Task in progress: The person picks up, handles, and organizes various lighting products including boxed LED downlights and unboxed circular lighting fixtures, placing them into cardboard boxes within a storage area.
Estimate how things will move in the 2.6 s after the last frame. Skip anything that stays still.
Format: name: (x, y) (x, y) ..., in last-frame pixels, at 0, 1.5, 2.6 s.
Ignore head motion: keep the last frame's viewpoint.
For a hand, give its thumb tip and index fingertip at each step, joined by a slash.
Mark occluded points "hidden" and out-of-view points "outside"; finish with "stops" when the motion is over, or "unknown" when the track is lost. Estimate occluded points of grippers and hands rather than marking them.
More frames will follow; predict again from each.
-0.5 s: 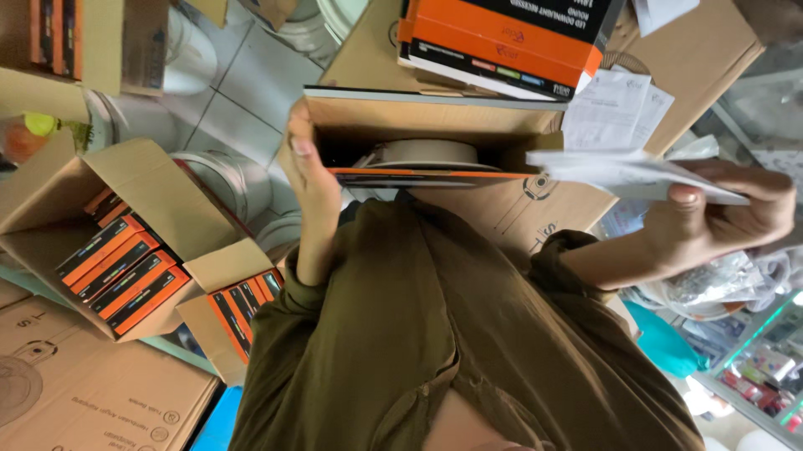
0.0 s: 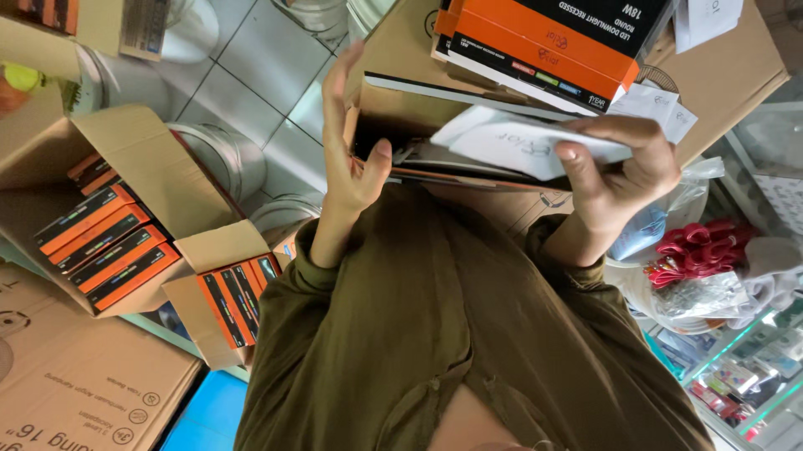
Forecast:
black and orange LED downlight box: (458, 132) (484, 156) (460, 144)
left hand: (390, 141)/(347, 66) (384, 169)/(324, 102) (352, 160)/(352, 151)
right hand: (569, 144)/(595, 131) (512, 210)/(508, 193) (493, 179)/(499, 171)

